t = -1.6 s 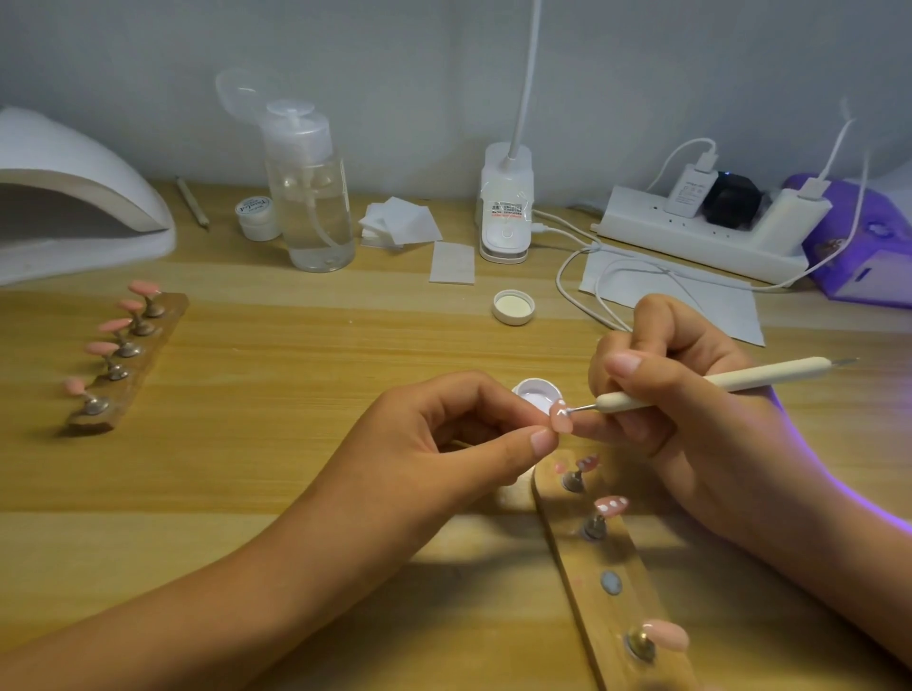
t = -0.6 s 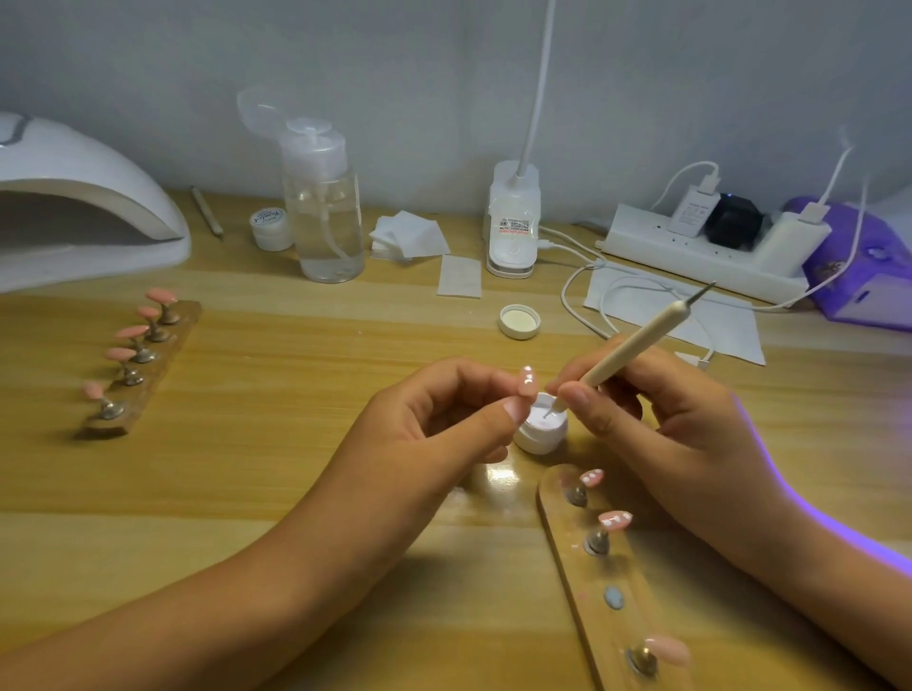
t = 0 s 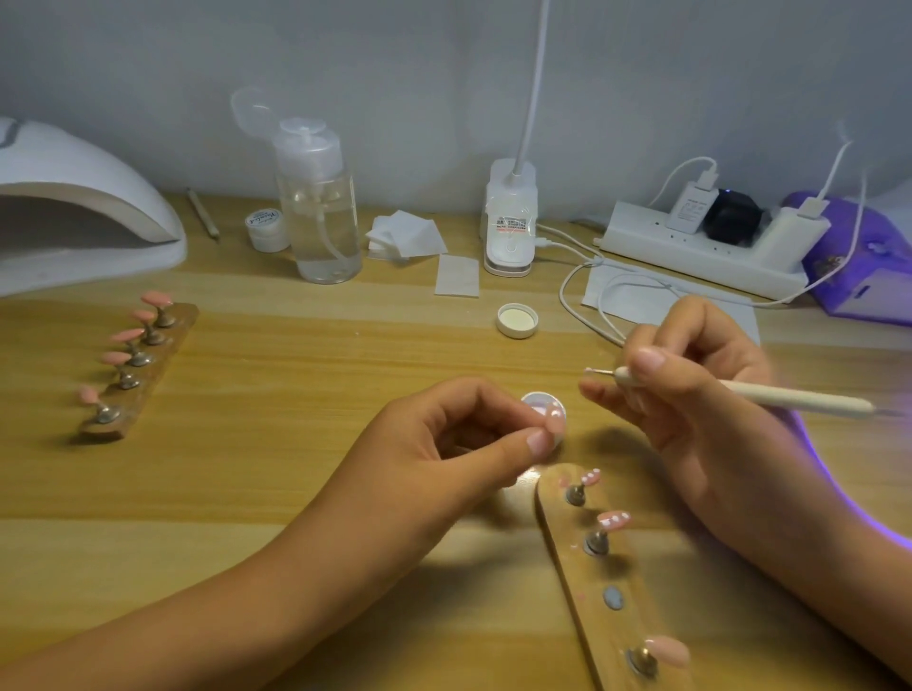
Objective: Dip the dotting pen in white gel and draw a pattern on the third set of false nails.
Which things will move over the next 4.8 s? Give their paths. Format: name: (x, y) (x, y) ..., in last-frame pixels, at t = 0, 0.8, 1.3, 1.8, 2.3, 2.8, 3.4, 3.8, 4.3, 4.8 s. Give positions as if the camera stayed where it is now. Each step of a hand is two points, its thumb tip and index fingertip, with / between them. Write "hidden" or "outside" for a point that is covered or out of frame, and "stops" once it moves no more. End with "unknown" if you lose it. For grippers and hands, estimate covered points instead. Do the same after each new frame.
cream dotting pen: (744, 392) (722, 406) (720, 406) (725, 402) (703, 330) (640, 359) (666, 339) (734, 384) (717, 400) (715, 406)
pink false nail on metal stand: (553, 420) (565, 438) (565, 440) (565, 437) (532, 389) (521, 380) (519, 378) (541, 399) (553, 417) (554, 422)
left hand: (554, 448)/(560, 443) (562, 467)/(565, 459) (561, 466)/(567, 460) (562, 465)/(565, 453) (544, 414)/(550, 405) (522, 407)/(541, 393) (522, 402)/(540, 390) (539, 425)/(557, 415) (550, 442)/(557, 440) (558, 451)/(557, 443)
right hand: (634, 367)/(662, 375) (613, 395)/(652, 409) (612, 396)/(649, 412) (621, 393)/(656, 406) (636, 336)/(609, 333) (571, 384)/(557, 393) (585, 361)/(572, 373) (641, 363)/(674, 371) (627, 373)/(675, 401) (614, 388)/(655, 399)

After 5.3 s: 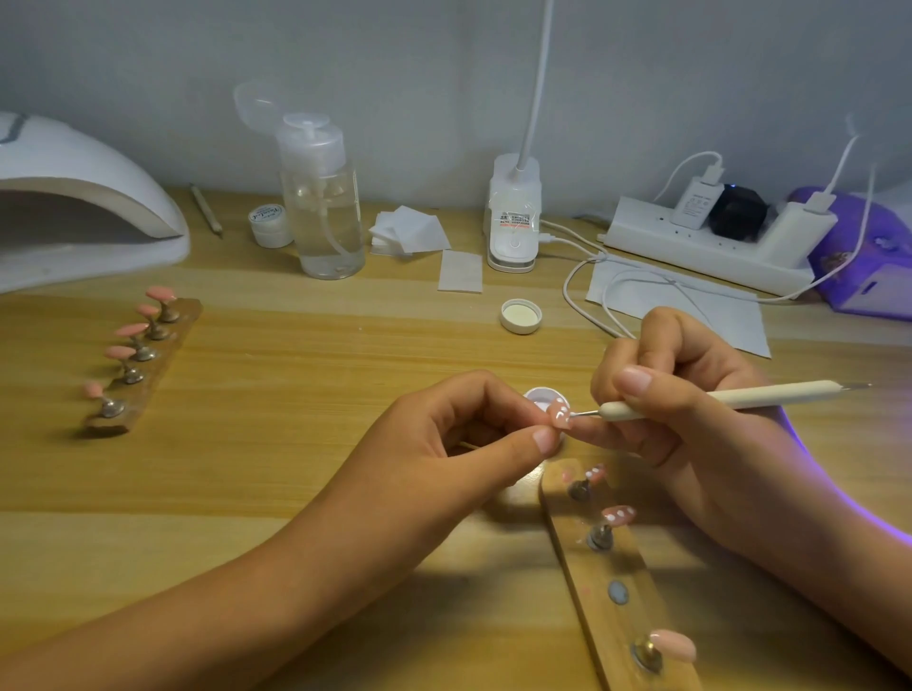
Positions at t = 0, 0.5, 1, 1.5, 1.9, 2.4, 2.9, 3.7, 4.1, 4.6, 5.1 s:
cream dotting pen: (721, 399) (721, 401) (720, 401) (721, 401) (721, 399) (720, 401) (679, 317) (620, 350) (746, 349) (746, 405) (736, 413)
pink false nail on metal stand: (559, 415) (558, 415) (558, 414) (559, 415) (561, 417) (563, 421) (564, 419) (538, 385) (563, 422) stops
left hand: (562, 445)/(562, 441) (559, 443)/(561, 440) (563, 447)/(561, 442) (557, 445)/(560, 440) (558, 446)/(562, 441) (559, 447)/(562, 443) (561, 446)/(571, 433) (537, 414)/(557, 401) (562, 445)/(571, 431) (572, 451)/(574, 442) (563, 451)/(572, 444)
right hand: (621, 382)/(663, 400) (619, 385)/(663, 400) (619, 383)/(658, 398) (619, 385)/(654, 398) (618, 385)/(657, 398) (623, 382)/(663, 404) (616, 339)/(591, 335) (556, 383)/(550, 384) (625, 356)/(666, 358) (620, 391)/(661, 406) (610, 402)/(651, 409)

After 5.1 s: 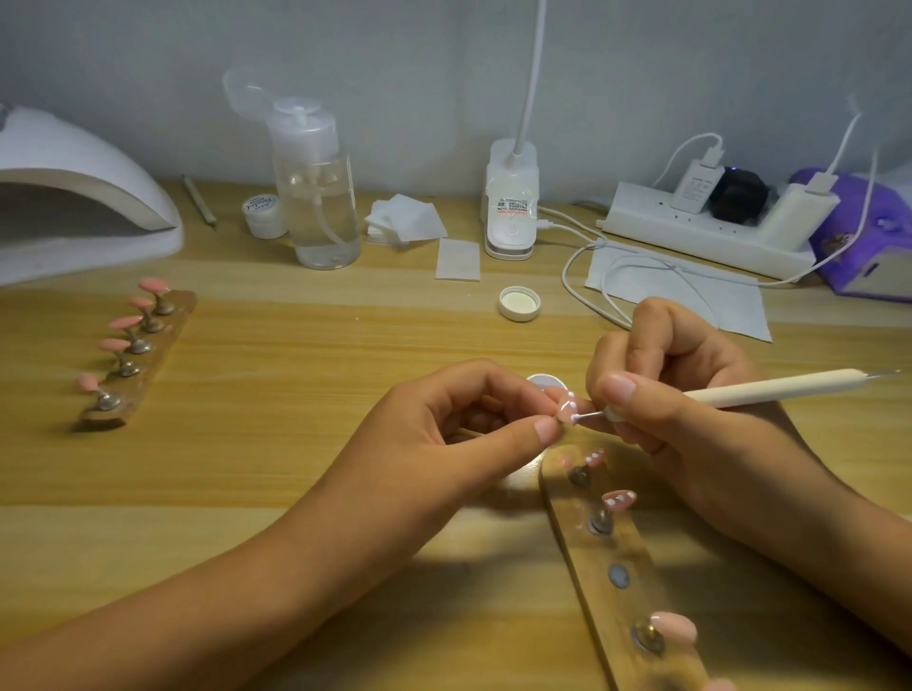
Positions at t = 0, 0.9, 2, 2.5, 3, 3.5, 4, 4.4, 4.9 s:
cream dotting pen: (737, 395) (735, 386) (730, 384) (731, 370) (751, 330) (757, 324) (687, 301) (661, 314) (633, 327)
pink false nail on metal stand: (567, 410) (568, 412) (570, 413) (570, 414) (642, 554) (633, 560) stops
pink false nail on metal stand: (664, 630) (664, 630) (664, 630) (664, 630) (664, 630) (664, 630) (657, 577) (651, 535) (549, 394)
left hand: (563, 436)/(571, 429) (574, 445)/(572, 430) (562, 441)/(568, 428) (559, 443)/(571, 432) (649, 566)/(637, 553) (629, 585)/(615, 563) unknown
right hand: (610, 386)/(651, 393) (615, 368)/(655, 382) (608, 368)/(647, 382) (611, 360)/(652, 369) (655, 281)/(683, 309) (661, 272)/(669, 298) (606, 317)/(586, 311) (587, 341)/(573, 351) (570, 357)/(559, 366)

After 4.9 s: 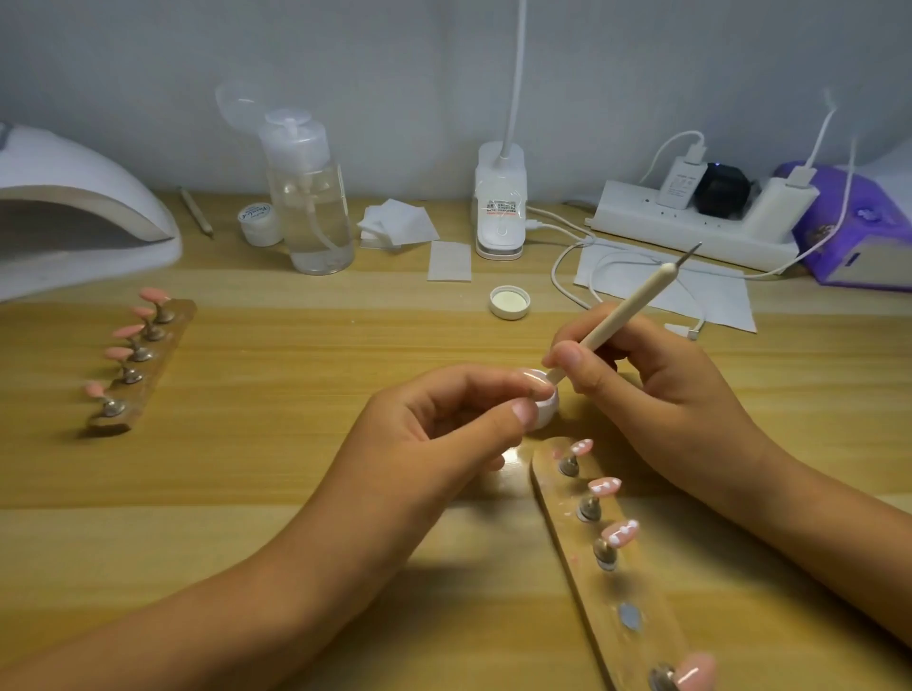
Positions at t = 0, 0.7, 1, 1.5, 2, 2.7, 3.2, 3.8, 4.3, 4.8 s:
cream dotting pen: (614, 321) (705, 345) (716, 350) (694, 358) (694, 360) (693, 361) (695, 362) (711, 332) (620, 331) (652, 303)
pink false nail on metal stand: (533, 386) (551, 402) (561, 421) (564, 425) (564, 426) (564, 428) (564, 427) (568, 430) (505, 360) (519, 370)
left hand: (531, 414)/(558, 393) (559, 437)/(569, 410) (565, 451)/(569, 439) (576, 455)/(581, 443) (573, 453)/(581, 443) (567, 456)/(573, 443) (570, 454)/(576, 442) (574, 455)/(575, 443) (514, 387)/(521, 373) (536, 404)/(534, 384)
right hand: (555, 351)/(545, 361) (598, 348)/(641, 339) (618, 321)/(644, 342) (608, 341)/(657, 368) (589, 360)/(653, 369) (593, 351)/(649, 367) (605, 348)/(647, 365) (654, 288)/(634, 313) (558, 361)/(538, 369) (576, 337)/(562, 334)

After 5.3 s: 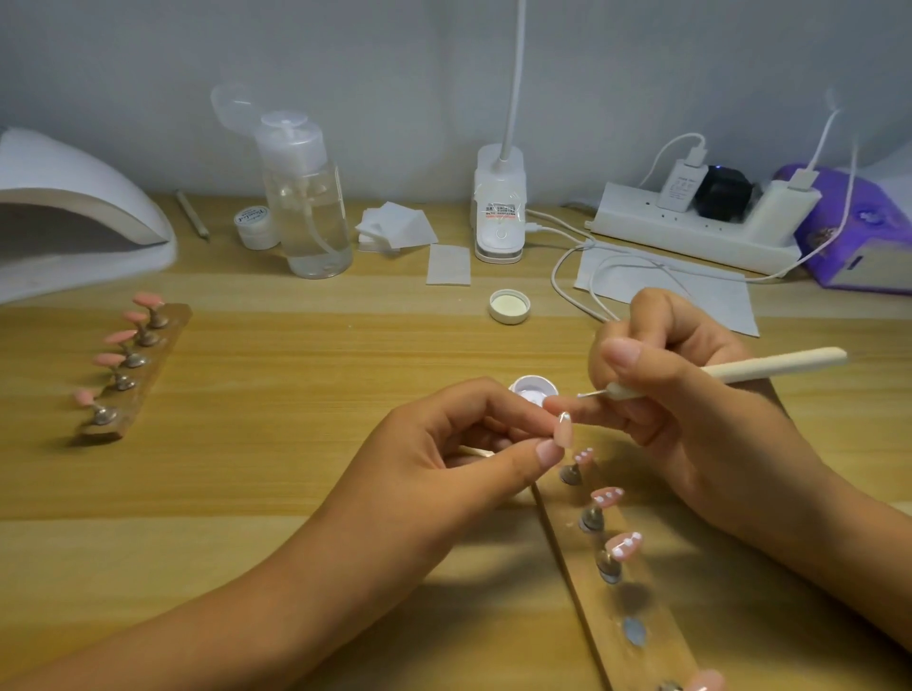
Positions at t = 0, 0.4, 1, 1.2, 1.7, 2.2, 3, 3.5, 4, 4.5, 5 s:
cream dotting pen: (727, 372) (716, 378) (714, 377) (712, 378) (709, 379) (709, 370) (634, 332) (619, 340) (728, 367) (709, 378) (706, 378)
pink false nail on metal stand: (563, 430) (564, 432) (564, 433) (565, 434) (565, 434) (564, 433) (502, 362) (508, 370) (545, 412) (551, 417) (553, 419)
left hand: (569, 460)/(570, 449) (567, 462)/(571, 455) (568, 459)/(568, 453) (567, 462)/(567, 455) (569, 458)/(571, 454) (575, 462)/(575, 455) (509, 392)/(523, 376) (526, 400)/(527, 379) (550, 442)/(563, 428) (563, 447)/(566, 438) (569, 455)/(567, 442)
right hand: (605, 355)/(651, 376) (596, 364)/(646, 387) (598, 364)/(646, 384) (597, 369)/(643, 385) (594, 367)/(642, 387) (596, 356)/(641, 378) (565, 361)/(559, 369) (550, 367)/(545, 377) (617, 346)/(652, 349) (599, 364)/(643, 382) (600, 364)/(642, 386)

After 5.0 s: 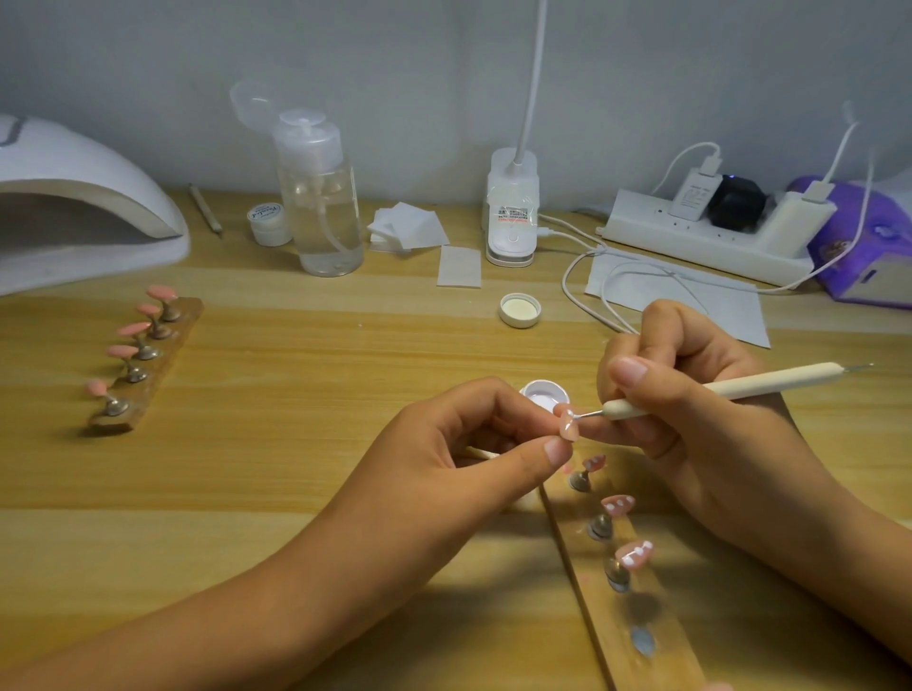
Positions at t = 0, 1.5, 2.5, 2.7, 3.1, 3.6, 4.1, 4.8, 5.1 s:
cream dotting pen: (724, 389) (724, 386) (719, 392) (740, 367) (652, 308) (636, 322) (734, 374) (722, 395) (722, 395)
pink false nail on metal stand: (567, 425) (568, 425) (570, 428) (570, 428) (497, 352) (507, 362) (553, 405) (564, 419) (563, 419)
left hand: (583, 462)/(580, 449) (575, 456)/(581, 448) (574, 457)/(583, 451) (582, 459)/(583, 446) (507, 383)/(521, 365) (516, 387)/(530, 362) (559, 435)/(571, 423) (568, 453)/(574, 444) (568, 451)/(574, 442)
right hand: (616, 372)/(659, 394) (617, 368)/(659, 391) (613, 373)/(655, 396) (641, 324)/(667, 355) (598, 349)/(574, 342) (575, 361)/(559, 353) (637, 346)/(674, 374) (608, 382)/(659, 398) (620, 379)/(667, 400)

